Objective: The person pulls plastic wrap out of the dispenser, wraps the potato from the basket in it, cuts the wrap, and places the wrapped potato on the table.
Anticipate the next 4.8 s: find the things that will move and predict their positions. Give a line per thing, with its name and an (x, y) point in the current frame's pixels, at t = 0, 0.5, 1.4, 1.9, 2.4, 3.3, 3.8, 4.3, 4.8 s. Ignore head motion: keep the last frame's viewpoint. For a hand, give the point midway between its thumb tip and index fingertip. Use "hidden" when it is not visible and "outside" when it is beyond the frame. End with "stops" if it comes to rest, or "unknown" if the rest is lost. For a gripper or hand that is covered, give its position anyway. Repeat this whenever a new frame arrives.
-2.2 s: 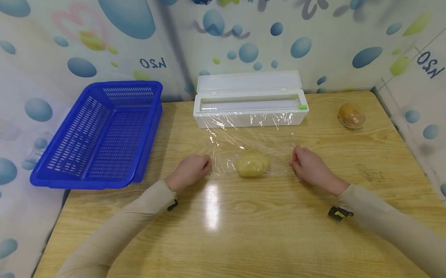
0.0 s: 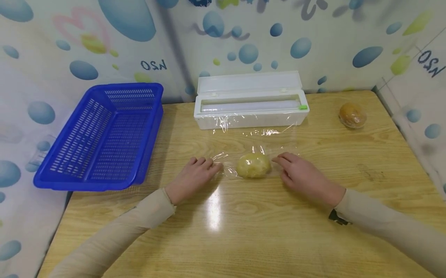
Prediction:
yellow potato: (253, 165) (253, 165) (255, 165) (255, 165) (253, 166) (254, 164) (255, 157) (254, 150) (251, 144)
clear plastic wrap sheet: (252, 148) (253, 148) (254, 148) (253, 148) (252, 146) (253, 144) (254, 140) (254, 135) (251, 133)
left hand: (212, 170) (213, 169) (244, 159) (244, 159) (244, 160) (243, 160) (245, 160) (244, 151) (241, 147)
right hand: (276, 165) (273, 167) (281, 168) (281, 167) (263, 169) (260, 166) (260, 158) (256, 152) (255, 142)

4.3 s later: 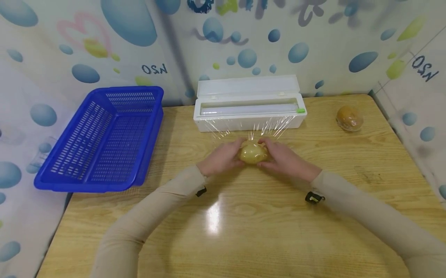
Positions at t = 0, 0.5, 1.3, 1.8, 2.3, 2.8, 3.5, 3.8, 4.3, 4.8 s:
yellow potato: (253, 152) (249, 147) (247, 143) (249, 141) (248, 140) (247, 137) stops
clear plastic wrap sheet: (252, 137) (250, 135) (248, 135) (250, 135) (249, 135) (249, 132) (248, 133) (225, 137) stops
left hand: (243, 153) (240, 149) (234, 143) (231, 137) (226, 139) (224, 134) (223, 136) (222, 132) (246, 120) (281, 108)
right hand: (255, 154) (253, 144) (254, 144) (255, 141) (258, 141) (259, 140) (259, 139) (268, 131) (293, 114) (293, 115)

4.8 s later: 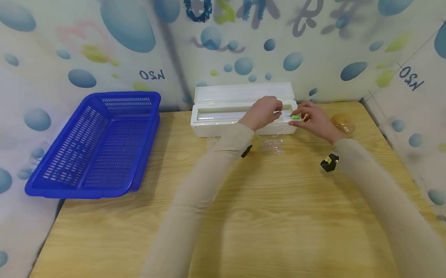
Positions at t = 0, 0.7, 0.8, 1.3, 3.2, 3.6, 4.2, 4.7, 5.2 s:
green slide cutter: (295, 117) hidden hidden hidden hidden hidden (195, 119) (195, 119) hidden
left hand: (277, 114) (291, 117) stops

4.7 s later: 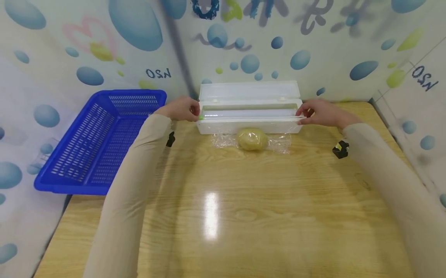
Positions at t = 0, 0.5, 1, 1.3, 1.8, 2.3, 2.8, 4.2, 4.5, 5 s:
left hand: (194, 117) (209, 121) (211, 122) (211, 122) (217, 128) (225, 132) (222, 134) (225, 134) (231, 142) (228, 141)
right hand: (294, 120) (292, 121) (292, 134) (286, 139) (276, 139) (270, 138) (268, 138) unknown

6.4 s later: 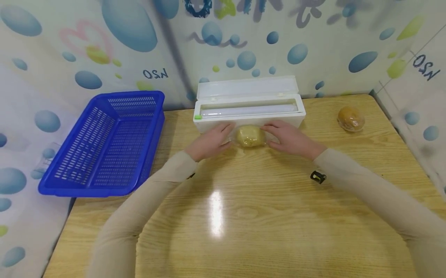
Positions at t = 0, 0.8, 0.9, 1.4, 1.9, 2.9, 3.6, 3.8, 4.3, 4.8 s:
yellow potato: (250, 136) (248, 141) (247, 141) (250, 142) stops
clear plastic wrap sheet: (250, 136) (248, 141) (247, 141) (251, 142) (251, 143) (259, 146) (255, 146) (253, 146) stops
left hand: (231, 134) (238, 142) (238, 142) (240, 142) (242, 142) (247, 143) (246, 143) (246, 144) stops
right hand: (260, 135) (246, 141) (246, 141) (256, 145) (258, 145) (259, 143) (259, 151) (259, 151) (262, 148) (262, 153)

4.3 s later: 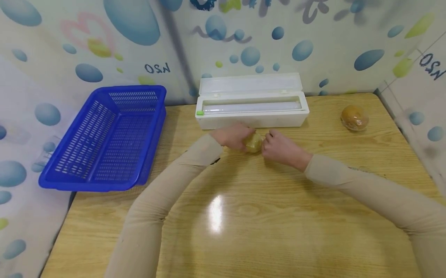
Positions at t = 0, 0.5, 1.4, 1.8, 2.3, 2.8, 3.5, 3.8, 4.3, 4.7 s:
clear plastic wrap sheet: (254, 143) (253, 142) (250, 144) (247, 148) (250, 150) (249, 148) stops
right hand: (264, 146) (265, 151) (254, 154) (250, 157) (256, 157) (248, 154) (248, 151) (245, 147) (245, 145) (248, 141)

